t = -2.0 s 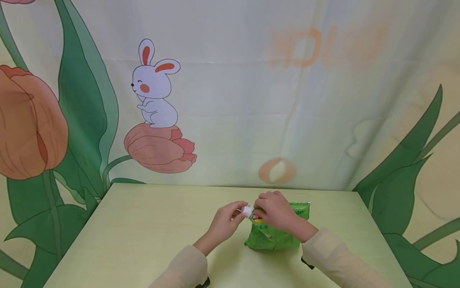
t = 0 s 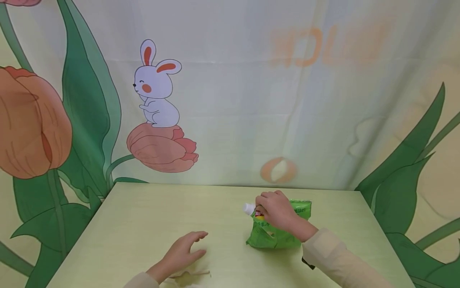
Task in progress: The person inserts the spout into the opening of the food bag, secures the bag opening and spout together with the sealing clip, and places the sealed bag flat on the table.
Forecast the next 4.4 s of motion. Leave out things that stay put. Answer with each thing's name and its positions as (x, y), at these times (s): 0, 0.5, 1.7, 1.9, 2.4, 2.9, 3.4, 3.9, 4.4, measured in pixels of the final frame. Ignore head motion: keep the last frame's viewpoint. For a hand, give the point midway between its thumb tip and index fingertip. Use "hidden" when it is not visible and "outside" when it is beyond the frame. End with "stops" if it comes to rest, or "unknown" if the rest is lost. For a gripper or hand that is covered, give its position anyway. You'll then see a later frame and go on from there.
cream plastic sealing clip: (193, 279) (193, 279) (188, 279) (188, 279) (188, 279) (188, 278) (188, 277) (187, 273) (189, 264)
left hand: (205, 231) (198, 242) (184, 261) (184, 263) (183, 265) (180, 268) (179, 267) (178, 265) (180, 257)

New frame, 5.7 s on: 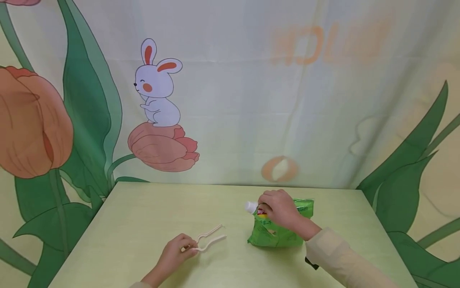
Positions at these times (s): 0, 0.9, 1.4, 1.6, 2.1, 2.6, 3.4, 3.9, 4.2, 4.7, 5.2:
cream plastic sealing clip: (204, 243) (222, 231) (228, 227) (229, 225) (232, 224) (236, 222) (243, 220) (246, 220) (247, 219) (250, 218) (253, 217)
left hand: (197, 239) (212, 228) (218, 225) (219, 224) (222, 221) (225, 221) (233, 218) (235, 216) (236, 214) (239, 211) (241, 210)

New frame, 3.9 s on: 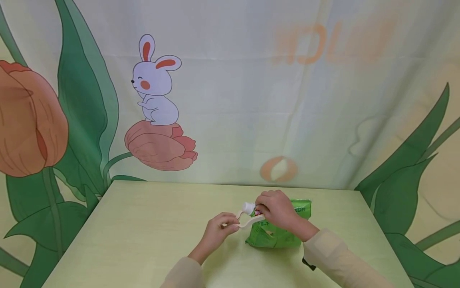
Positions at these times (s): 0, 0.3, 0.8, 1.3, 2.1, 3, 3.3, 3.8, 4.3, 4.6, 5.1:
cream plastic sealing clip: (244, 220) (245, 219) (249, 218) (251, 218) (253, 218) (254, 217) (254, 217) (256, 216) stops
left hand: (233, 216) (235, 214) (237, 212) (240, 210) (240, 210) (238, 208) (239, 208) (240, 205) (240, 205) (241, 205) (244, 203)

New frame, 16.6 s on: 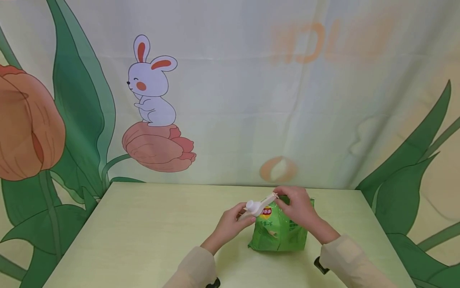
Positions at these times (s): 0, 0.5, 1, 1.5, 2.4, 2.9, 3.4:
right hand: (263, 191) (270, 189) (275, 189) (278, 188) (283, 184) stops

